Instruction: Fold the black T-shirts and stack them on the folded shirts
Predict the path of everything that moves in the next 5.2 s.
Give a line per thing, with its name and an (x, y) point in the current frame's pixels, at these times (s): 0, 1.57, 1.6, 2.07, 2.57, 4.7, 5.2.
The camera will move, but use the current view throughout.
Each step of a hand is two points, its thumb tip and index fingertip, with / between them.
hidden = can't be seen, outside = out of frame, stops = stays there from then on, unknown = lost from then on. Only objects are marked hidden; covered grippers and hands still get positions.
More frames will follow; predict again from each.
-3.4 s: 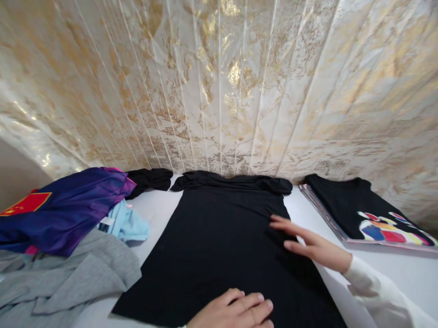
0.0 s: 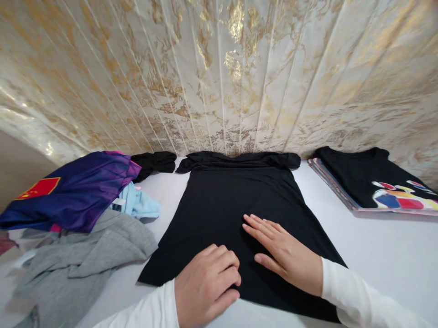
plain black T-shirt: (240, 217) (239, 206) (239, 205) (237, 206) (238, 203) (239, 219) (238, 217)
left hand: (240, 289)/(238, 289) (199, 264)/(212, 250) (199, 264)/(212, 250) (198, 262)/(208, 240) (194, 262)/(203, 234) (193, 286)/(193, 291) (188, 285)/(191, 292)
right hand: (255, 259)/(241, 230) (197, 207)/(192, 190) (195, 210)/(190, 193) (192, 181)/(184, 178) (189, 183)/(187, 172) (243, 298)/(244, 296) (229, 290)/(233, 294)

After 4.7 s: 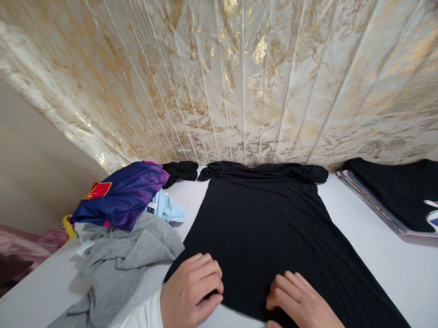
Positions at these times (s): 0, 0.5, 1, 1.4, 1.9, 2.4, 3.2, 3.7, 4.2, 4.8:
left hand: (220, 292)/(220, 297) (216, 290)/(219, 298) (208, 287)/(217, 292) (205, 292)/(211, 293) (206, 287)/(211, 292) (206, 298)/(213, 281) (194, 289)/(206, 278) (184, 282)/(190, 286) (206, 315)/(222, 309) (282, 310)/(292, 313)
right hand: (271, 314)/(272, 312) (256, 303)/(260, 307) (237, 285)/(239, 304) (239, 293)/(242, 303) (228, 298)/(235, 299) (240, 283)/(235, 293) (241, 288)/(239, 299) (238, 291)/(241, 305) (315, 319)/(299, 317) (321, 287)/(297, 278)

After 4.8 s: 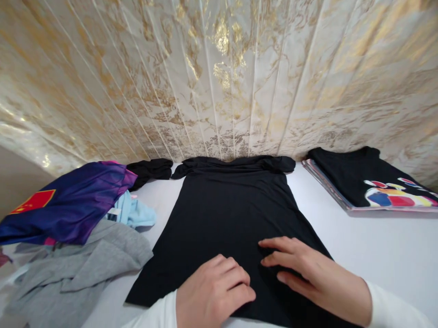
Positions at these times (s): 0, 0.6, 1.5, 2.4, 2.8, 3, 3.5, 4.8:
plain black T-shirt: (237, 220) (238, 212) (235, 202) (230, 203) (232, 205) (231, 206) (231, 205) (229, 201)
left hand: (246, 301)/(256, 302) (210, 199)/(208, 185) (193, 251)/(195, 246) (186, 244)/(195, 238) (184, 243)/(195, 236) (183, 244)/(195, 238) (183, 242)/(193, 236) (157, 237)/(174, 233)
right hand: (282, 270)/(262, 266) (261, 198)/(262, 184) (210, 215)/(203, 210) (213, 185)/(210, 182) (206, 187)/(206, 187) (205, 186)/(204, 186) (202, 185)/(201, 187) (210, 241)/(197, 232)

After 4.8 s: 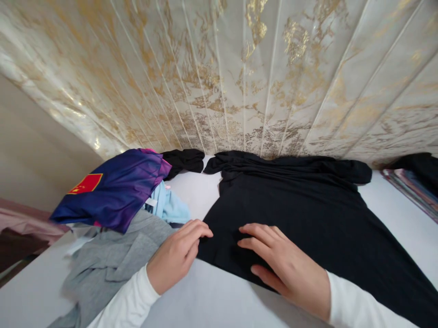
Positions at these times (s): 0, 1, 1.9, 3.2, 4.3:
plain black T-shirt: (283, 215) (287, 231) (277, 211) (285, 232) (290, 229)
left hand: (194, 241)/(213, 241) (239, 278)/(249, 243) (226, 255)/(239, 239) (234, 251)/(238, 223) (240, 291)/(248, 252)
right hand: (256, 261)/(239, 244) outside/(248, 311) (213, 177)/(212, 178) (282, 311)/(259, 261) (265, 282)/(246, 238)

